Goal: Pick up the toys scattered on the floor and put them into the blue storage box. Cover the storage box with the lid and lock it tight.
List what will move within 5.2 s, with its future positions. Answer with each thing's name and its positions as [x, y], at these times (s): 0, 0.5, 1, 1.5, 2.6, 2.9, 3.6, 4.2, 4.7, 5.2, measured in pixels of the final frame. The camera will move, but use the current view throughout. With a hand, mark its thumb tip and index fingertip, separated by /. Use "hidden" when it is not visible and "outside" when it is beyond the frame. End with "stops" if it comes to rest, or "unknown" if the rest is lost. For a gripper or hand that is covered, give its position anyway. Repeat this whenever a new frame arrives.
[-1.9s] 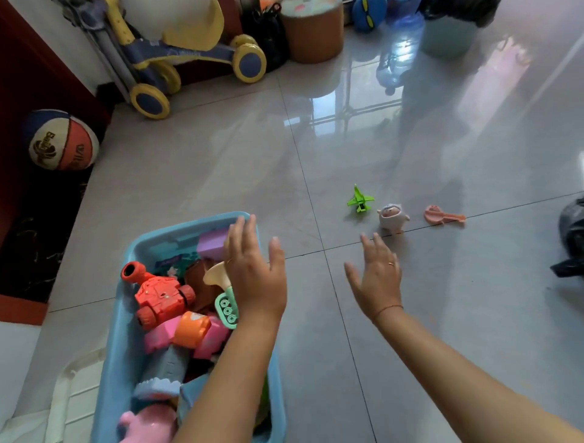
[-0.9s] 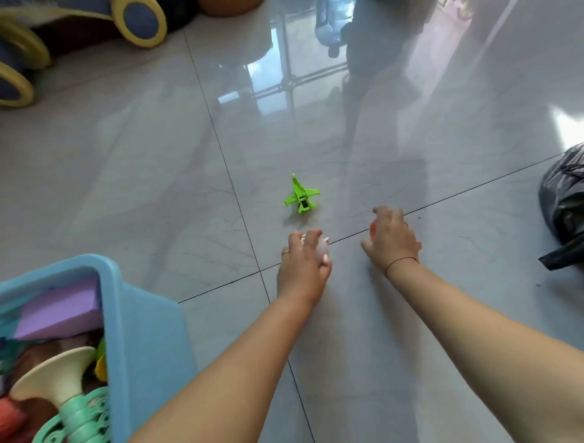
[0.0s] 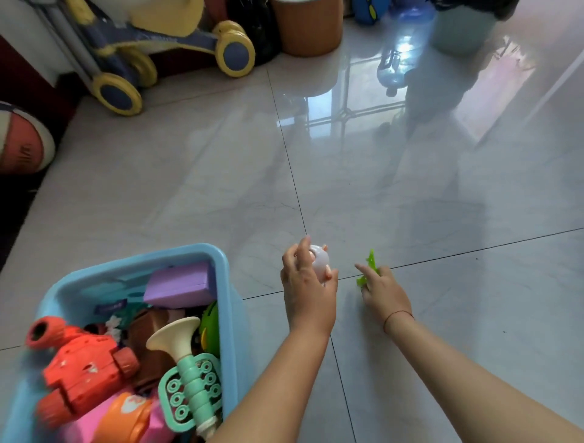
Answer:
green toy airplane: [369, 268] [199, 322] outside outside outside outside outside outside outside hidden
round white and pink animal toy: [316, 261] [119, 341] [69, 347] [130, 292] [275, 239] stops
pink toy spoon: hidden hidden outside outside [341, 422] [341, 422] [341, 422] [341, 422] [341, 422] hidden
blue storage box: [132, 356] [132, 356] [132, 356] [132, 356] [200, 380] [263, 336] [311, 329] stops
left hand: [329, 266]/[307, 234] [145, 354]/[82, 305] [71, 369]/[20, 321] [131, 307]/[81, 275] outside [106, 439]/[104, 400] [98, 430]/[87, 407] outside outside outside
right hand: [363, 282]/[355, 264] [166, 346]/[212, 276] outside outside [242, 442]/[255, 384] [313, 388]/[323, 338] outside/[189, 372] outside outside outside/[19, 364]

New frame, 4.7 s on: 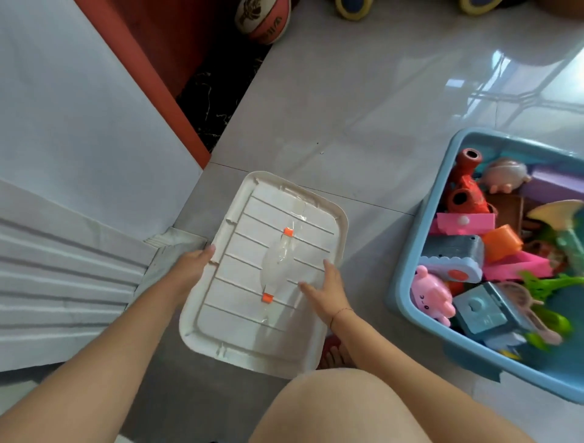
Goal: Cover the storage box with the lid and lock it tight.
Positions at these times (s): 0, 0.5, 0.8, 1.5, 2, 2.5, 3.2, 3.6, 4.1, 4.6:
blue storage box: [502, 260] [502, 260] [502, 260] [502, 260] [364, 297] [369, 254] [397, 255] stops
white lid with orange handle: [272, 272] [425, 224] outside [562, 260] [572, 326] [548, 322] [536, 313] [549, 316] [535, 310] [540, 311]
left hand: [215, 243]/[213, 252] [460, 164]/[485, 169] outside/[548, 228] [433, 246]/[391, 248] [425, 305]/[383, 318] [399, 260]/[358, 268] [396, 246]/[367, 255] [400, 245]/[369, 263] [384, 247]/[374, 249] [380, 263]/[361, 288]
right hand: [300, 279]/[321, 259] [453, 155]/[447, 160] outside outside/[580, 308] [530, 397]/[510, 409] outside outside outside outside outside

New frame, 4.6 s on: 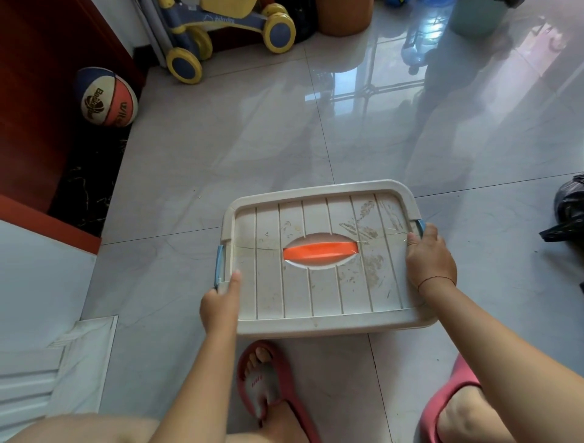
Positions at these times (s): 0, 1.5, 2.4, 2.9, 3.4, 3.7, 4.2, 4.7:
blue storage box: [221, 265] [221, 265] [221, 265] [221, 265] [221, 265] [221, 265] [220, 256] [284, 305]
white lid with orange handle: [323, 256] [321, 255] [323, 256] [324, 259] [321, 260] [321, 260] [318, 256] [261, 245]
left hand: [233, 270]/[233, 296] [228, 261]/[221, 289] [219, 277]/[237, 280] [224, 279]/[244, 284] [232, 261]/[219, 267] [233, 261]/[217, 266] [233, 259]/[220, 269] [205, 287]/[183, 263]
right hand: [412, 232]/[428, 227] [414, 245]/[433, 244] [414, 246]/[429, 242] [415, 245]/[430, 242] [413, 240]/[428, 241] [419, 257]/[438, 250] [414, 252]/[430, 246] [340, 205]/[347, 196]

